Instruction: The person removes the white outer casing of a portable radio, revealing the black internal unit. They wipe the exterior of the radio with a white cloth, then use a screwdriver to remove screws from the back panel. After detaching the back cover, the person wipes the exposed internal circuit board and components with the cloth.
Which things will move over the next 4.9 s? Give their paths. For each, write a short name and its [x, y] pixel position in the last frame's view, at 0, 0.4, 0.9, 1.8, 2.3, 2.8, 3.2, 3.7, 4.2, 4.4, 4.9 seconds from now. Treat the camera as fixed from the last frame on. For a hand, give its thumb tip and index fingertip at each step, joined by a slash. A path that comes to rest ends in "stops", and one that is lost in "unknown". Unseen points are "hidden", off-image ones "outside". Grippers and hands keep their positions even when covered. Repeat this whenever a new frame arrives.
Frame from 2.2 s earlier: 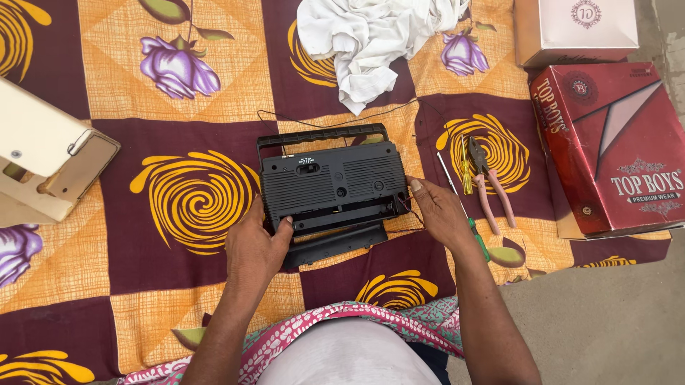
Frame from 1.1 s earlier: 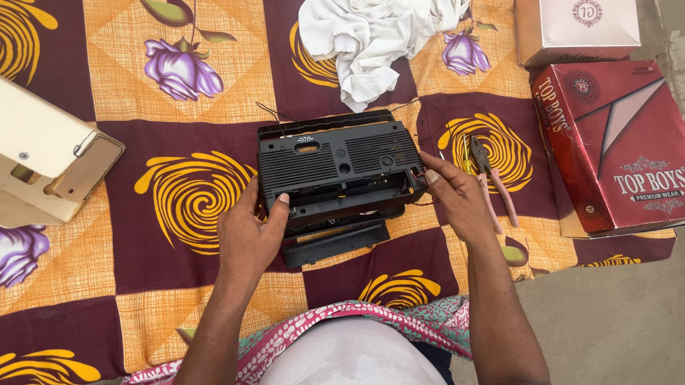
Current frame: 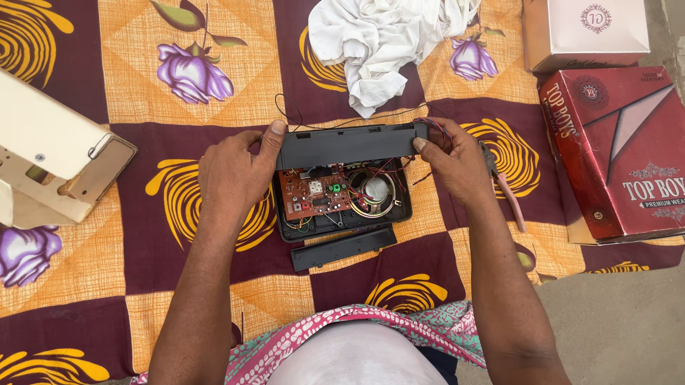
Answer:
black radio body with circuit board: [342, 200] [342, 200] [342, 200] [342, 200] [352, 261] [349, 283] [347, 290] [337, 270] [330, 237] [332, 236] [335, 234]
left hand: [283, 124]/[261, 140] [292, 138]/[262, 135] [284, 142]/[266, 123] [268, 145]/[253, 121] [259, 198]/[245, 183] [281, 218]/[280, 208] [286, 225]/[283, 218] [279, 225]/[280, 219] stops
right hand: [417, 142]/[419, 123] [414, 136]/[417, 122] [419, 132]/[423, 114] [423, 193]/[425, 179] [415, 209]/[412, 194] [414, 217]/[413, 196] [414, 215]/[413, 195] [412, 216]/[411, 200] [477, 224]/[480, 216] [503, 241]/[509, 232] [480, 247]/[489, 241]

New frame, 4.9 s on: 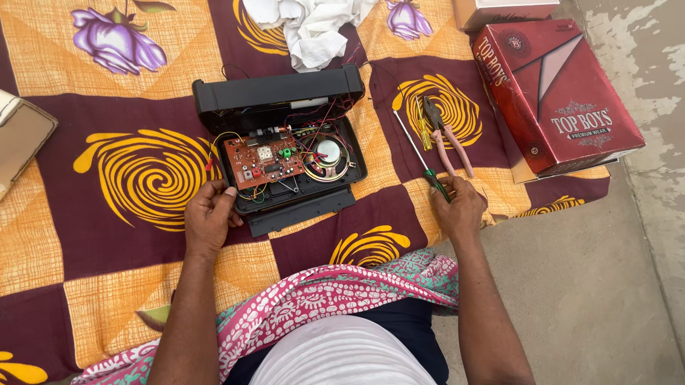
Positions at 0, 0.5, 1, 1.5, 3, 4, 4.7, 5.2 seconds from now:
white cloth: [310, 24] [310, 24] [310, 24] outside [560, 183] [453, 201] [449, 163] [453, 156]
left hand: [233, 189]/[234, 186] [237, 190]/[238, 188] [232, 190]/[232, 185] [235, 186]/[237, 180] [240, 190]/[243, 186] [241, 193]/[241, 187] [243, 193]/[241, 183] [247, 192]/[243, 182]
right hand: [435, 189]/[443, 183] [439, 183]/[449, 175] [404, 56]/[407, 47] [344, 3]/[336, 29] [461, 191]/[461, 176] [342, 218]/[333, 206] [360, 129]/[358, 123] [363, 146]/[357, 139]

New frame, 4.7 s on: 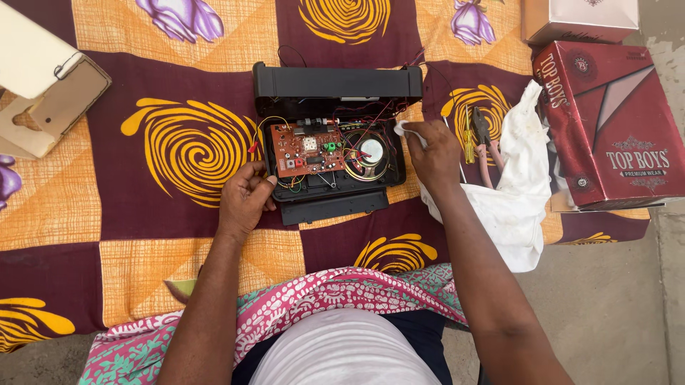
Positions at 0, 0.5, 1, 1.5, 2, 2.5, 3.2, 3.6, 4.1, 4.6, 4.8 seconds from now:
right hand: [407, 135]/[406, 128] [404, 151]/[398, 143] [401, 150]/[395, 140] [394, 131]/[394, 121] [397, 133]/[396, 122] [399, 139]/[393, 129] [395, 129]/[395, 121] [403, 125]/[413, 117] [400, 130]/[407, 117] [404, 139]/[404, 131] [411, 156]/[404, 149]

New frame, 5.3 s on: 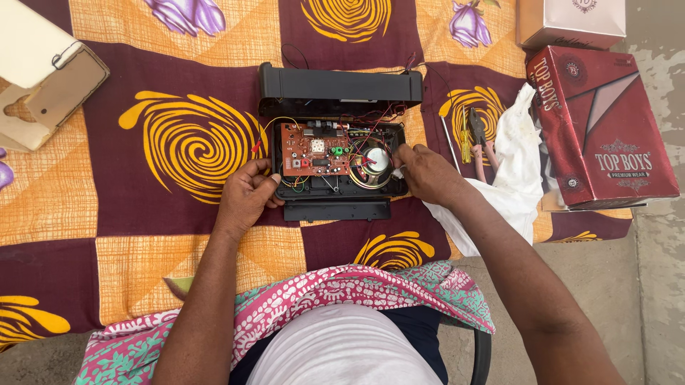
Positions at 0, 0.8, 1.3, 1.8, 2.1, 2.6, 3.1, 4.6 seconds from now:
right hand: [408, 165]/[404, 156] [414, 185]/[406, 174] [407, 188]/[401, 176] [405, 187]/[399, 179] [400, 185]/[406, 175] [405, 189]/[399, 186] [416, 171]/[418, 161] [408, 178]/[402, 166]

